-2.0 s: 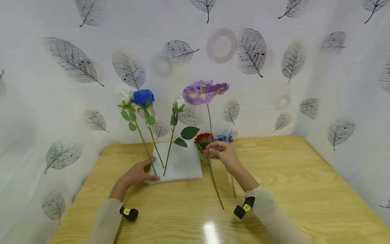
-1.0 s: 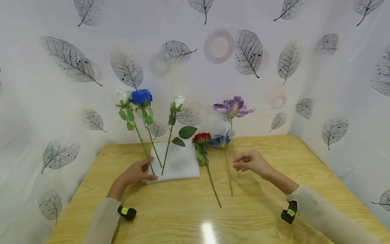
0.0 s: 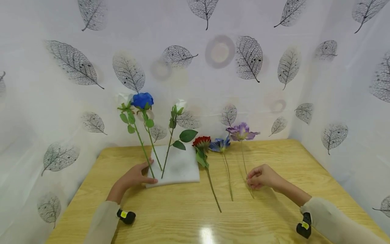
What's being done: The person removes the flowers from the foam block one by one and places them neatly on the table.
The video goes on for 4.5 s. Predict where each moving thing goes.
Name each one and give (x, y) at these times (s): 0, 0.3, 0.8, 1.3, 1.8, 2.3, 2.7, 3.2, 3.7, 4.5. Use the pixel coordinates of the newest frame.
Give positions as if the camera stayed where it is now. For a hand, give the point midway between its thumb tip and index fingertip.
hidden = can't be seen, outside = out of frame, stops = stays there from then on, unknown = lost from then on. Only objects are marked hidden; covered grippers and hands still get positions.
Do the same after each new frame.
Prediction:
purple flower: (241, 143) (241, 144) (237, 148) (235, 149) (233, 149) (236, 151) stops
right hand: (247, 181) (246, 182) (244, 184) (242, 186) (238, 187) (239, 187) (238, 185) (237, 177) (221, 163) (183, 158)

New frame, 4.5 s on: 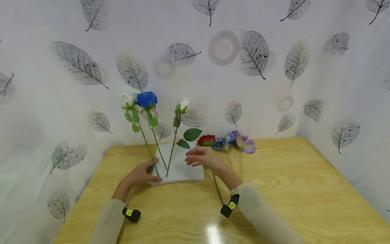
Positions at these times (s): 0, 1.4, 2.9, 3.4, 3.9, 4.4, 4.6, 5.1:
right hand: (187, 156) (170, 160) (168, 162) (167, 161) (168, 160) (168, 159) (168, 158) (170, 156)

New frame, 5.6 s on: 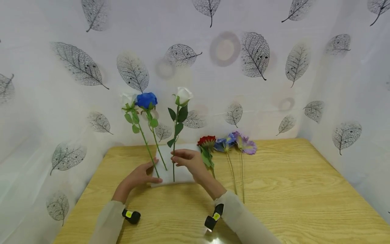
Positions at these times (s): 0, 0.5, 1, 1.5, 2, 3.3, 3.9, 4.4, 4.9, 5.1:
white rose with dark leaves: (176, 126) (178, 125) (184, 127) (198, 131) (219, 133) (256, 140) (264, 146) (265, 151) (264, 154) (264, 155)
right hand: (172, 156) (177, 156) (187, 158) (203, 160) (223, 159) (261, 166) (270, 170) (272, 176) stops

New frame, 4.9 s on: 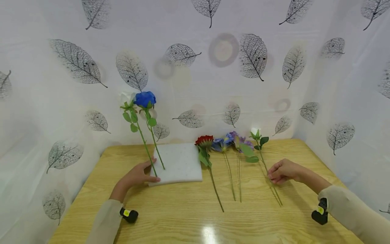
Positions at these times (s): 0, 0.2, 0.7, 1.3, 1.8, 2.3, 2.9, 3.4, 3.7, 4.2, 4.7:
right hand: (268, 177) (269, 177) (270, 179) (268, 180) (268, 181) (267, 181) (265, 182) (264, 182) (264, 179) (251, 167) (220, 155)

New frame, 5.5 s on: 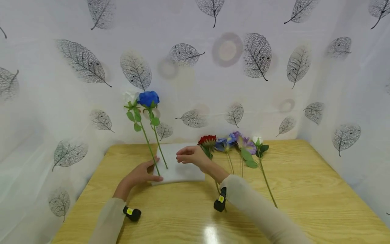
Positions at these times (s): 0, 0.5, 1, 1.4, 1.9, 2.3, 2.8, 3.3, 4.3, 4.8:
blue rose: (153, 120) (153, 120) (153, 120) (153, 120) (153, 120) (156, 120) (152, 120) (149, 121) (163, 121) (176, 122)
right hand: (177, 156) (169, 158) (166, 161) (163, 162) (163, 163) (163, 163) (163, 162) (162, 162) (172, 165) (186, 169)

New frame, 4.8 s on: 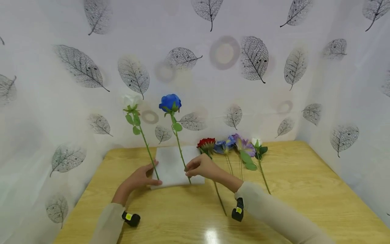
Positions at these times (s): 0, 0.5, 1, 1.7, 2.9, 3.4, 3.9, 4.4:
blue rose: (175, 125) (202, 126) (222, 126) (261, 130) (279, 151) (278, 153) (278, 157) (277, 158)
right hand: (185, 173) (207, 176) (229, 175) (265, 177) (295, 191) (297, 192) (300, 195) (300, 196)

